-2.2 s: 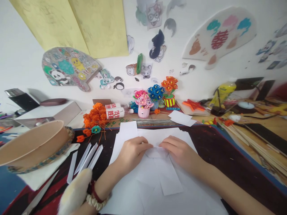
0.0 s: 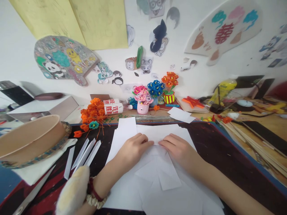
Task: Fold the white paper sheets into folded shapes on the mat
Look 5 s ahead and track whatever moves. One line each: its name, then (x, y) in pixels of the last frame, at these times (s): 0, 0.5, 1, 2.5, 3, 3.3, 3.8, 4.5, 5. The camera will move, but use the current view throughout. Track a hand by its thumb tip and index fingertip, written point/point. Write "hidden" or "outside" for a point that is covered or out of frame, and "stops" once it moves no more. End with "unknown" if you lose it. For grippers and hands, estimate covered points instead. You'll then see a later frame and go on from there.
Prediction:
left hand: (149, 146)/(154, 143) (148, 145)/(153, 148) (152, 148)/(154, 146) (151, 148)/(154, 147) (148, 146)/(150, 150) (137, 145)/(144, 152) (138, 141)/(148, 139) (141, 145)/(147, 147) (151, 144)/(149, 142)
right hand: (164, 145)/(159, 147) (164, 145)/(161, 149) (163, 147)/(163, 151) (163, 149)/(163, 154) (169, 145)/(160, 148) (168, 145)/(165, 153) (167, 144)/(166, 153) (170, 143)/(168, 151) (172, 143)/(168, 151)

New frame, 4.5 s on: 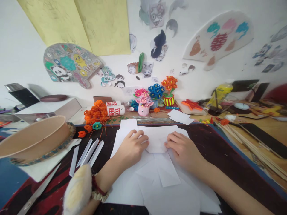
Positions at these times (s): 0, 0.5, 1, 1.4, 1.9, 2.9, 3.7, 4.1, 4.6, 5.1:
folded white paper strip: (157, 149) (159, 150) (158, 144) (157, 139) (161, 146) (160, 151) (160, 149) (160, 150) (160, 149) (162, 147)
left hand: (142, 144)/(148, 147) (152, 144)/(150, 142) (148, 144)/(148, 148) (164, 144)/(164, 141) (154, 146)/(152, 147) (153, 151)/(157, 152) (153, 148)/(159, 149) (152, 146)/(156, 148) (154, 147)/(158, 148) (157, 147)/(162, 148)
right hand: (171, 143)/(169, 151) (172, 143)/(168, 150) (171, 137)/(169, 135) (165, 140)/(164, 145) (166, 148)/(164, 146) (165, 151)/(164, 151) (164, 148)/(167, 151) (167, 146)/(167, 152) (162, 149)/(162, 145) (163, 150)/(160, 145)

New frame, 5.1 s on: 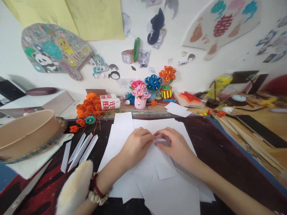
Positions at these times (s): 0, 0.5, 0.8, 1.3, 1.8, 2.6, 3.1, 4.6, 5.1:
folded white paper strip: (157, 140) (157, 139) (156, 143) (153, 144) (153, 144) (156, 143) (155, 145) (151, 129) (170, 146)
left hand: (153, 140)/(158, 142) (150, 142)/(159, 141) (150, 141)/(158, 140) (150, 141)/(157, 140) (149, 141)/(153, 137) (150, 142)/(164, 136) (152, 142)/(164, 137) (147, 133)/(149, 132) (157, 140)/(162, 133)
right hand: (159, 143)/(155, 139) (161, 139)/(157, 139) (162, 147)/(157, 152) (167, 158)/(155, 149) (169, 158)/(155, 148) (169, 159)/(156, 149) (170, 159)/(156, 148) (163, 142)/(165, 141) (166, 137)/(174, 151)

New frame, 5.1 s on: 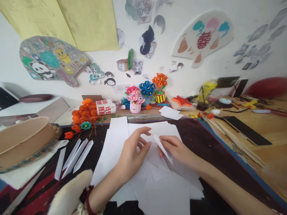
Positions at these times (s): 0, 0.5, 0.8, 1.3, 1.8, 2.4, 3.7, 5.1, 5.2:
folded white paper strip: (162, 148) (154, 157) (150, 159) (152, 159) (152, 159) (152, 159) (152, 158) (149, 157) (148, 158)
left hand: (150, 142)/(154, 135) (144, 157)/(146, 160) (144, 161)/(147, 165) (145, 158)/(146, 163) (145, 156)/(144, 160) (145, 156)/(143, 161) (141, 158)/(147, 159) (142, 160)/(143, 155) (143, 159)/(143, 155)
right hand: (158, 139)/(166, 152) (156, 168)/(158, 159) (159, 162)/(156, 168) (160, 157)/(162, 165) (160, 157)/(164, 162) (160, 157)/(168, 160) (164, 160)/(156, 154) (162, 161)/(157, 171) (160, 161)/(153, 163)

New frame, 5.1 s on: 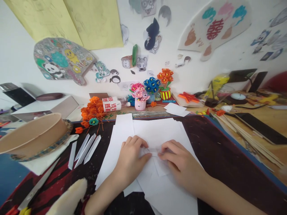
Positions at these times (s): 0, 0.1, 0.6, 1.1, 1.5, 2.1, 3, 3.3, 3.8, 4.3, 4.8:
folded white paper strip: (153, 152) (153, 153) (148, 147) (149, 148) (151, 145) (153, 149) (155, 149) (155, 151) (155, 153) (156, 153) (152, 155)
left hand: (147, 154)/(147, 150) (147, 154)/(148, 150) (145, 150)/(148, 151) (143, 147)/(147, 150) (144, 149)/(144, 152) (142, 150)/(143, 152) (148, 150)/(148, 154) (148, 152)/(147, 157) (153, 156)/(149, 166) (153, 156)/(154, 164) (146, 153)/(146, 164)
right hand: (167, 156)/(162, 165) (164, 156)/(157, 158) (151, 152)/(154, 155) (156, 147)/(155, 151) (158, 146)/(155, 152) (161, 152)/(164, 155) (160, 146)/(164, 153) (159, 146)/(162, 153) (153, 153)/(156, 161) (161, 145)/(160, 150) (157, 150)/(159, 161)

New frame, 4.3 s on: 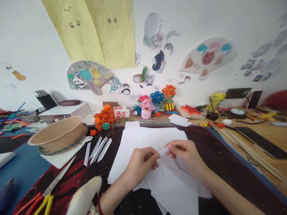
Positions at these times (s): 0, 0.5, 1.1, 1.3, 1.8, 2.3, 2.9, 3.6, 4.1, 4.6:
folded white paper strip: (163, 152) (160, 153) (103, 144) (100, 148) stops
small white paper rectangle: (168, 165) (168, 165) (168, 165) (168, 165) (167, 161) (166, 170) (161, 162) (159, 159) (159, 157) (157, 152)
left hand: (160, 155)/(161, 163) (154, 152)/(154, 161) (105, 131)/(102, 138) (140, 143)/(137, 151) (150, 155)/(149, 148) (149, 155)/(148, 149) (157, 152)/(152, 161) (150, 157)/(150, 161) (153, 165)/(155, 153) (149, 155)/(150, 158)
right hand: (167, 145)/(166, 151) (164, 149)/(165, 160) (167, 148)/(163, 149) (165, 156)/(160, 148) (163, 152)/(159, 143) (165, 153)/(167, 153) (161, 153)/(166, 157) (164, 150)/(162, 150) (168, 152)/(162, 149) (163, 159)/(158, 155)

